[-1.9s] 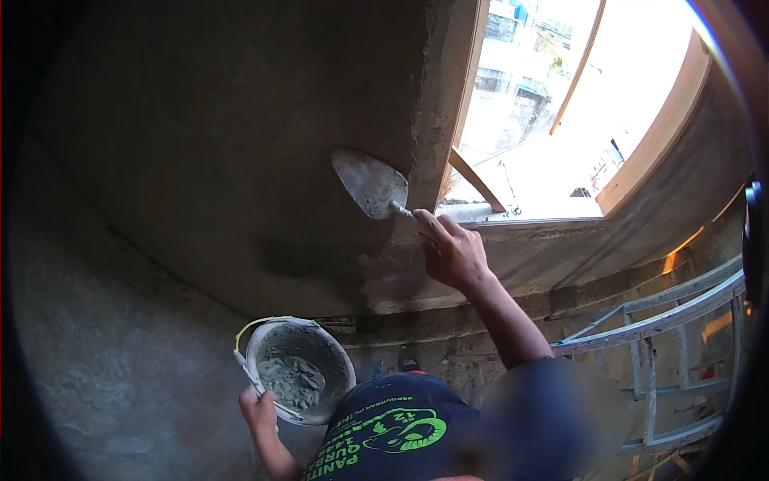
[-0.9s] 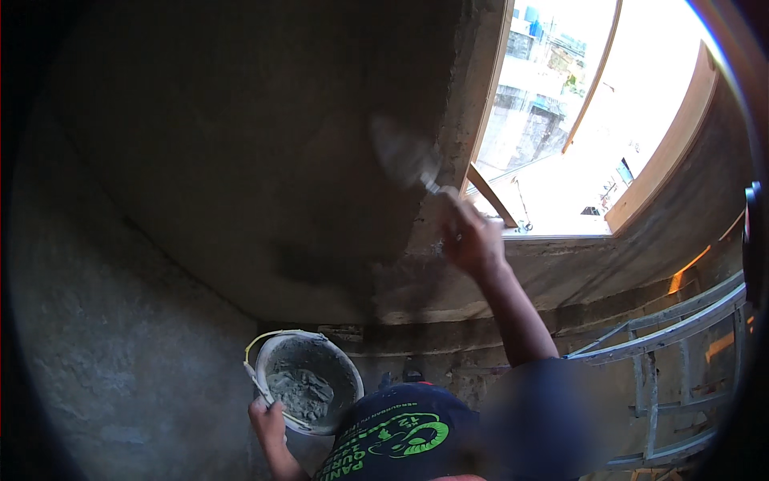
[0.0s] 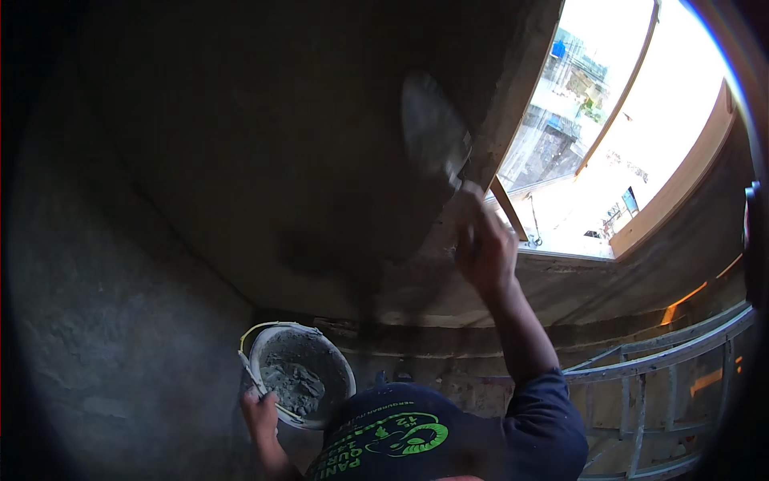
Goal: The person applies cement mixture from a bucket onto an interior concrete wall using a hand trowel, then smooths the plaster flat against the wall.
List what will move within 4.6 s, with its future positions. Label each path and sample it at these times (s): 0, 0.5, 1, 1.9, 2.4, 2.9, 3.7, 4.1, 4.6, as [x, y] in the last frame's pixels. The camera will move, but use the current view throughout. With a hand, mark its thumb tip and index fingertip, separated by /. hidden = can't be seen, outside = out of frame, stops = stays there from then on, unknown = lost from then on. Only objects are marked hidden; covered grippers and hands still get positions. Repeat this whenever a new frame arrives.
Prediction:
steel hand trowel: [436, 132] [364, 198] [391, 265] [361, 310] [344, 354] [394, 343] [401, 365] [384, 342] [373, 361]
left hand: [271, 397]/[269, 392] [270, 397]/[268, 392] [271, 400]/[269, 394] [275, 402]/[272, 398] [282, 398]/[279, 402] [283, 402]/[281, 406] [285, 401]/[284, 402] [284, 399]/[283, 401] [286, 396]/[283, 392]
right hand: [455, 223]/[460, 190] [401, 252]/[402, 217] [422, 302]/[416, 276] [405, 350]/[406, 329] [394, 357]/[391, 346] [437, 350]/[430, 338] [428, 357]/[434, 372] [436, 341]/[432, 335] [431, 354]/[412, 351]

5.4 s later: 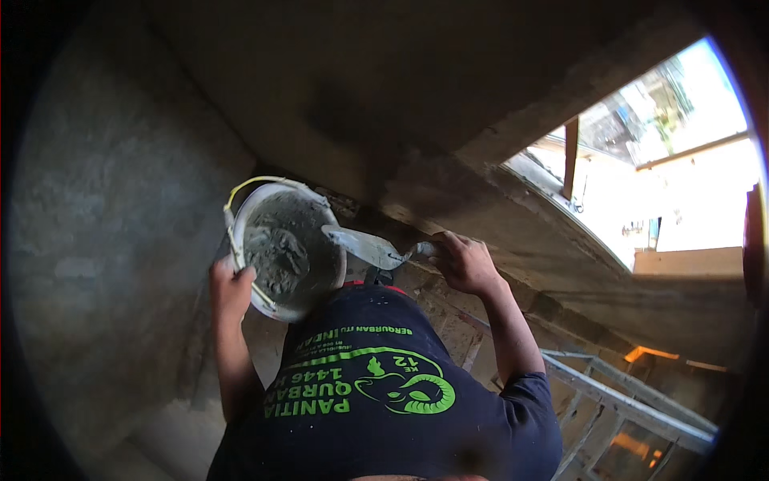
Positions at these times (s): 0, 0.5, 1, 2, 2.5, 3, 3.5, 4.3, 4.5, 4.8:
steel hand trowel: [367, 249] [432, 232] [391, 252] [305, 256] [328, 248] [347, 234] [521, 34] outside [459, 20] outside
right hand: [433, 268]/[436, 241] [470, 256]/[479, 246] [419, 291]/[428, 274] [357, 261]/[361, 273] [379, 275]/[377, 262] [410, 259]/[413, 232] [516, 134]/[535, 116] [557, 85]/[552, 77] [495, 98]/[502, 97] [509, 86]/[521, 75]

